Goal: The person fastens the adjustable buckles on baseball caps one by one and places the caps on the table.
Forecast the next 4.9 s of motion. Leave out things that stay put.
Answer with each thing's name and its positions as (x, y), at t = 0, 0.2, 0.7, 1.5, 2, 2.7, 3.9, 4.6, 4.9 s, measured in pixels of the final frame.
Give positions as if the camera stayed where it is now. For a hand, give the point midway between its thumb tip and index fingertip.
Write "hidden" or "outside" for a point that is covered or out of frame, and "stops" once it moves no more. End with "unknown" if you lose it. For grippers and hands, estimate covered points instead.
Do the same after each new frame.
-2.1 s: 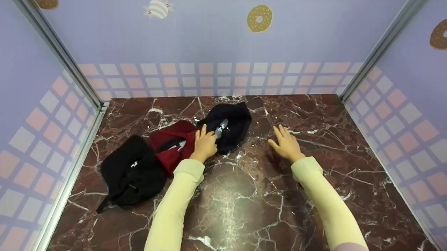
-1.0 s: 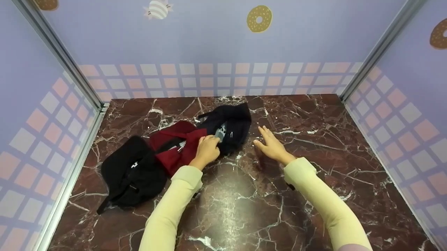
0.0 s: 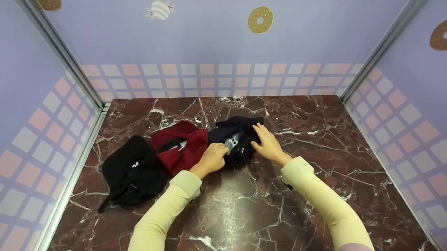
navy baseball cap with white R: (235, 140) (236, 142) (238, 147) (239, 150) (242, 155) (242, 159) stops
left hand: (222, 152) (222, 154) (222, 158) (235, 158) (233, 158) (232, 161) (226, 156) (219, 153) (218, 153)
right hand: (250, 131) (251, 129) (255, 128) (254, 131) (253, 138) (247, 138) (247, 151) (249, 161) (254, 160)

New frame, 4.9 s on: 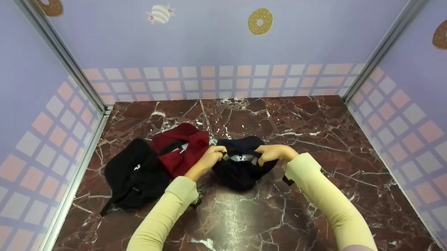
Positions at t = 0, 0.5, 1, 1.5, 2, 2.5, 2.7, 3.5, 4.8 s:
right hand: (255, 162) (253, 157) (253, 149) (256, 141) (257, 126) (238, 160) (246, 165) (240, 155) (243, 138)

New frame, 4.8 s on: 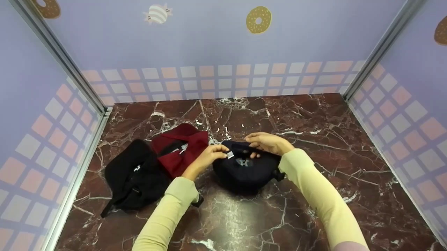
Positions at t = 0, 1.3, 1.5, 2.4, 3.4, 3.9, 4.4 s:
left hand: (225, 151) (226, 151) (227, 153) (229, 159) (231, 159) (232, 159) (228, 158)
right hand: (242, 138) (240, 140) (242, 146) (243, 158) (241, 158) (238, 159) (242, 154)

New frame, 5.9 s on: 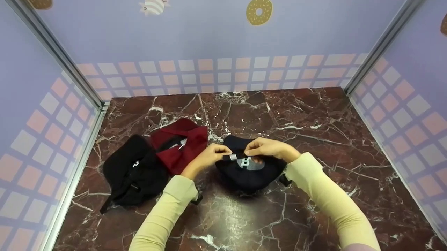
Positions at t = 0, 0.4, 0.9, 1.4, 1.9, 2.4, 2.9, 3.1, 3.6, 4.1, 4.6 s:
left hand: (228, 153) (230, 153) (232, 153) (230, 153) (231, 154) (233, 158) (234, 161) (234, 160) (230, 150) (211, 155) (211, 157)
right hand: (243, 154) (245, 155) (241, 155) (245, 153) (244, 154) (243, 153) (249, 157) (250, 157) (255, 149) (267, 158) (269, 161)

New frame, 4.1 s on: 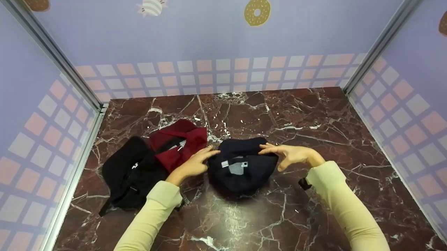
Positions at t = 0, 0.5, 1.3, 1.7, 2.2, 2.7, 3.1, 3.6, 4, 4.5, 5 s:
navy baseball cap with white R: (242, 167) (242, 166) (244, 157) (242, 156) (241, 162) (240, 166) (240, 166) (241, 165) (241, 167) (241, 172) (241, 177)
left hand: (210, 157) (211, 159) (216, 143) (213, 135) (214, 138) unknown
right hand: (267, 159) (269, 162) (267, 141) (263, 135) (259, 137) (260, 142) (260, 137) (243, 130) (238, 134) (240, 139) (243, 144)

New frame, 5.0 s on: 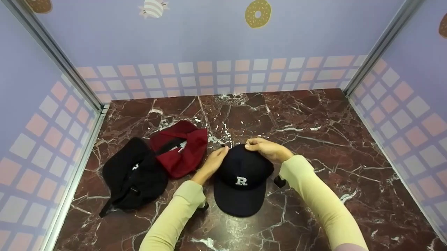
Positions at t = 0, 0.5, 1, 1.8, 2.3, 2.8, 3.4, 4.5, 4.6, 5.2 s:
navy baseball cap with white R: (242, 178) (241, 183) (242, 185) (239, 183) (239, 183) (240, 178) (241, 167) (243, 166) (243, 165) (246, 148)
left hand: (226, 145) (231, 150) (227, 153) (219, 150) (212, 164) (213, 160) (213, 148) (225, 173) (225, 171) (229, 159)
right hand: (243, 146) (242, 148) (244, 150) (257, 153) (264, 163) (263, 159) (263, 144) (262, 160) (262, 158) (261, 152)

